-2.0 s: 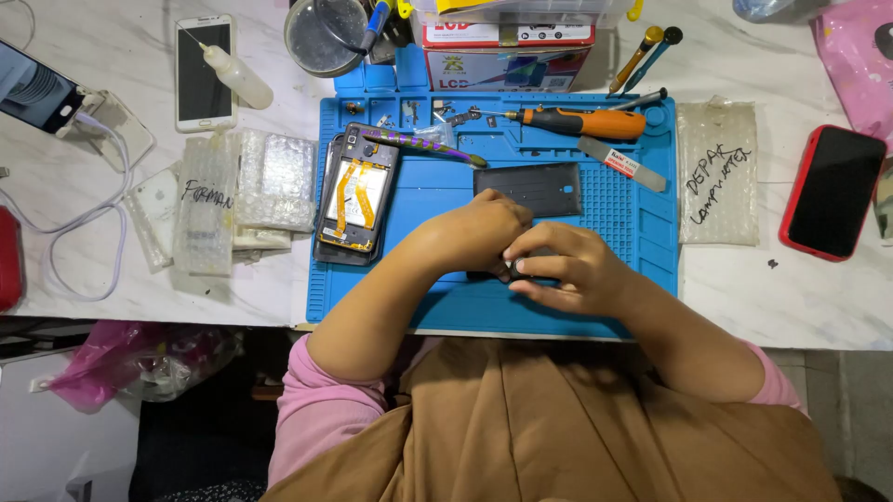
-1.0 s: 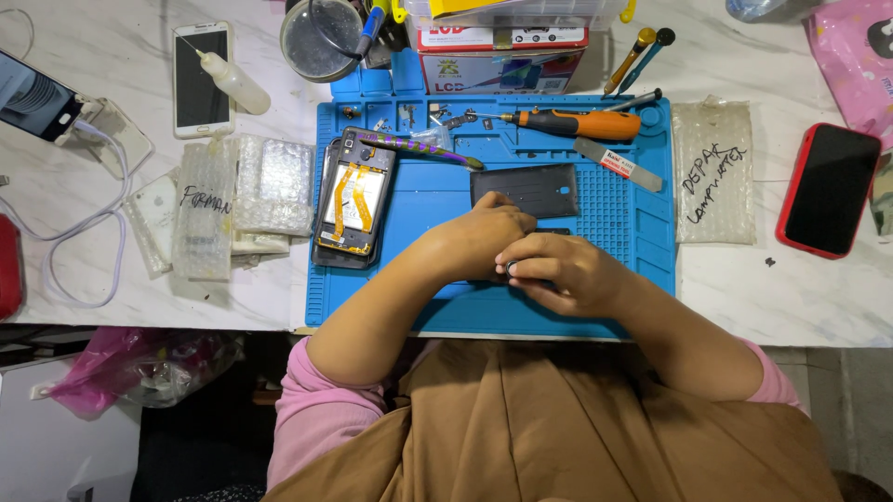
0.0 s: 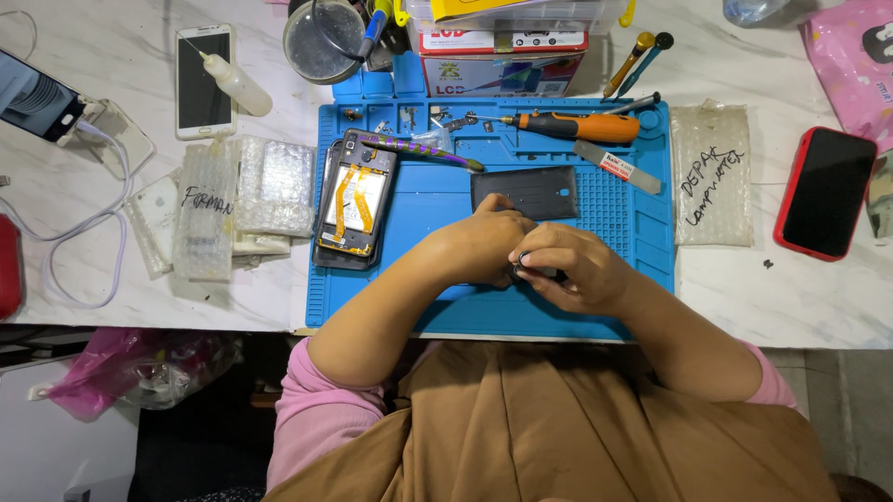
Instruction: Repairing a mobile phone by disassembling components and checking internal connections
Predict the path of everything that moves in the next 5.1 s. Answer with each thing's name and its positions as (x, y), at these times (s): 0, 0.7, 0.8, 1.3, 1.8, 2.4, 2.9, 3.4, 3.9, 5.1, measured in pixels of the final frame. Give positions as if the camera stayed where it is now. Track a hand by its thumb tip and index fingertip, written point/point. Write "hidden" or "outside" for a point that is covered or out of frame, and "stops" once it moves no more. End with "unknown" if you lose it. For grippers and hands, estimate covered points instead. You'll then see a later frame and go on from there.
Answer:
small gray precision screwdriver: (519, 262) (543, 252) (552, 234) (550, 225) (511, 259) (504, 265) (502, 274) (508, 271) (497, 270) (495, 270)
left hand: (507, 277)/(515, 261) (516, 262)/(518, 252) (504, 233)/(502, 225) (501, 201)/(497, 199) (503, 203)/(500, 198) (509, 223)/(503, 216) (491, 277)/(493, 265) (501, 291)/(500, 269) (492, 287)/(494, 266) (492, 269)/(498, 254)
right hand: (516, 272)/(516, 263) (539, 262)/(554, 248) (555, 240)/(581, 225) (549, 229)/(576, 215) (505, 264)/(511, 248) (500, 274)/(506, 266) (507, 281)/(504, 282) (505, 282)/(512, 278) (502, 280)/(497, 273) (502, 278)/(499, 273)

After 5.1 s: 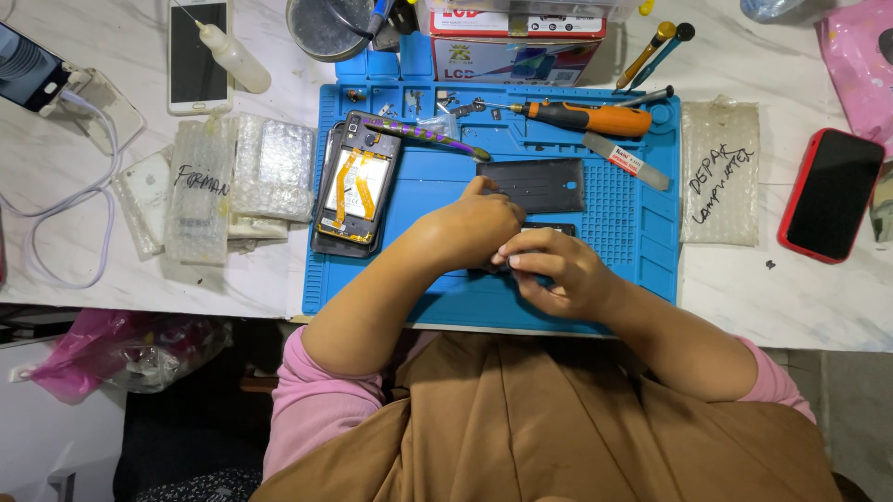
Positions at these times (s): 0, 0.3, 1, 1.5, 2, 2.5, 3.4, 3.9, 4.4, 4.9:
small gray precision screwdriver: (502, 262) (504, 262) (512, 253) (553, 226) (509, 254) (529, 233) (560, 236) (545, 249) (539, 252) (540, 257)
left hand: (494, 261)/(500, 246) (494, 263)/(499, 247) (496, 270)/(500, 249) (487, 198)/(491, 188) (495, 202)/(500, 192) (487, 191)/(491, 184) (506, 225)/(502, 214) (504, 223)/(502, 212) (502, 222)/(500, 209) (507, 237)/(507, 228)
right hand: (509, 271)/(507, 266) (504, 274)/(506, 264) (507, 259)/(515, 246) (552, 232)/(581, 220) (504, 263)/(517, 249) (526, 243)/(550, 230) (551, 238)/(560, 223) (537, 252)/(541, 245) (533, 258)/(539, 253) (537, 267)/(543, 263)

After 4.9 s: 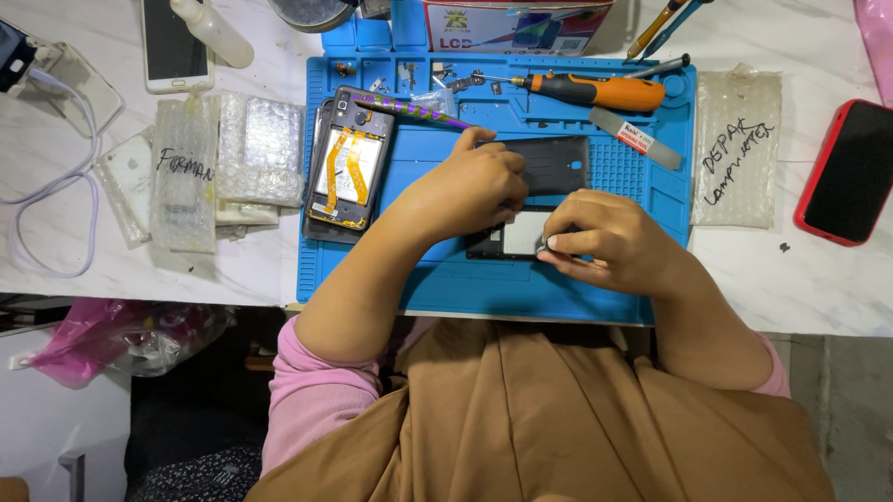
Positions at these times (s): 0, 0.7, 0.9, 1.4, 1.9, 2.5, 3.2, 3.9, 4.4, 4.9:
small gray precision screwdriver: (543, 244) (534, 253) (521, 260) (526, 258) (522, 251) (521, 243) (519, 237) (526, 236) (528, 237) (576, 207)
black phone with open back and white battery bay: (519, 234) (524, 237) (524, 235) (524, 237) hidden hidden hidden hidden hidden (502, 224)
left hand: (508, 219)/(509, 209) (533, 252)/(527, 245) (533, 246)/(529, 242) (538, 245)/(533, 245) (535, 251)/(539, 219) (513, 263)/(528, 210) (511, 245)/(534, 201) (512, 245)/(524, 228) (512, 243)/(526, 228) (515, 202)/(516, 197)
right hand: (540, 254)/(546, 251) (534, 264)/(534, 262) (529, 269)/(521, 265) (526, 270)/(521, 273) (528, 266)/(520, 261) (526, 254)/(517, 252) (513, 250)/(516, 239) (518, 245)/(520, 241) (519, 241)/(524, 237) (568, 212)/(602, 199)

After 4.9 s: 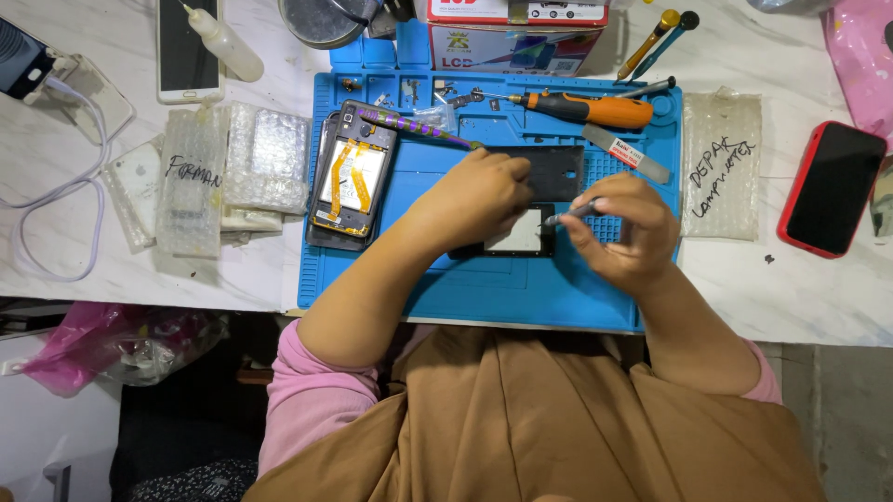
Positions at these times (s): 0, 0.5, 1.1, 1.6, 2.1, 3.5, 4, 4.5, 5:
small gray precision screwdriver: (572, 213) (558, 225) (550, 227) (546, 222) (548, 236) (544, 227) (534, 234) (538, 234) (527, 235)
left hand: (513, 212)/(515, 207) (509, 185)/(513, 176) (514, 191)/(514, 179) (513, 191)/(514, 179) (513, 192)/(515, 180) (545, 264)/(536, 237) (530, 260)/(532, 238) (530, 254)/(529, 238) (532, 245)/(528, 232)
right hand: (565, 218)/(596, 206) (548, 231)/(559, 218) (540, 237)/(549, 224) (541, 232)/(546, 219) (540, 243)/(547, 240) (541, 235)/(548, 230) (534, 242)/(531, 233) (535, 246)/(535, 239) (531, 252)/(527, 245)

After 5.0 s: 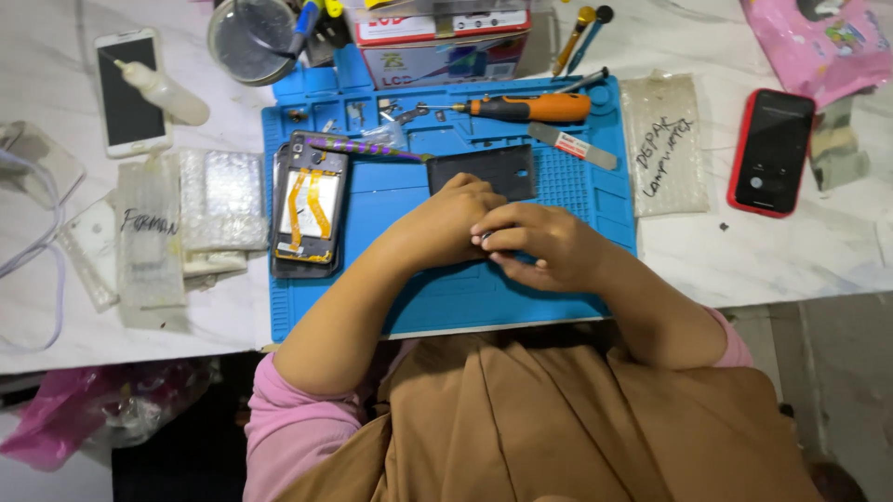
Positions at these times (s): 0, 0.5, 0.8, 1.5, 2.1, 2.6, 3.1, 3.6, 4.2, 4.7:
small gray precision screwdriver: (481, 238) (484, 235) (488, 236) (551, 223) (812, 185) (875, 198) (842, 184) (839, 177) (845, 161) (845, 160)
left hand: (496, 246)/(490, 234) (497, 248)/(492, 231) (494, 248)/(492, 231) (496, 258)/(493, 251) (495, 221)/(488, 223) (494, 215)/(485, 218) stops
right hand: (488, 255)/(482, 248) (491, 246)/(482, 242) (492, 244)/(484, 240) (546, 233)/(532, 237) (807, 218)/(767, 179) (855, 235)/(832, 192) (820, 214)/(808, 169) (819, 211)/(793, 161) (828, 190)/(797, 144) (826, 183)/(800, 140)

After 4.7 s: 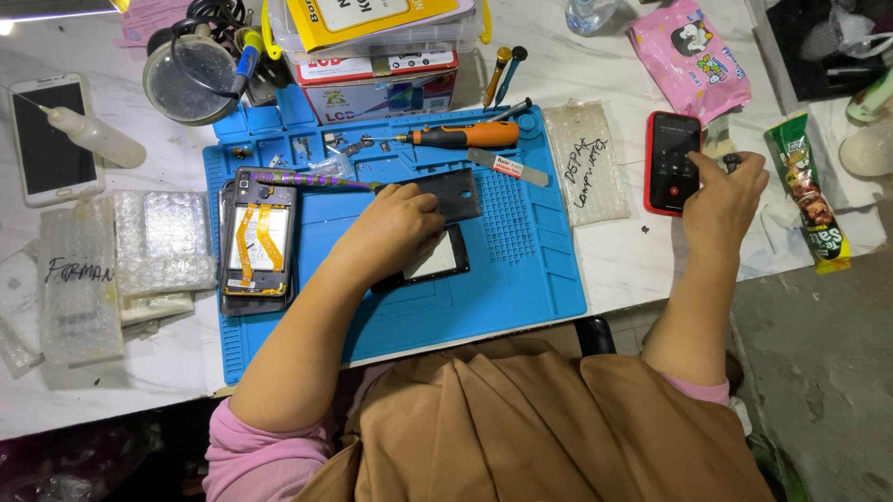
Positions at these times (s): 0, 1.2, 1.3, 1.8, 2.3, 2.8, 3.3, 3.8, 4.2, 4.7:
small gray precision screwdriver: (730, 163) (727, 179) (731, 178) (747, 164) (658, 165) (471, 176) (478, 190) (476, 195) (475, 204) (467, 234)
left hand: (439, 231)/(431, 234) (439, 229)/(431, 234) (439, 229)/(429, 234) (425, 215)/(422, 217) (368, 182)/(377, 180) (414, 194)/(410, 189) (421, 200)/(418, 188) (414, 200)/(419, 192) (423, 232)/(428, 223) (431, 256)/(432, 232)
right hand: (719, 184)/(694, 150) (716, 206)/(686, 171) (717, 198)/(690, 169) (731, 202)/(720, 145) (656, 155)/(649, 137) (473, 180)/(463, 153) (466, 204)/(465, 173) (473, 211)/(465, 176) (469, 221)/(483, 185) (465, 247)/(468, 218)

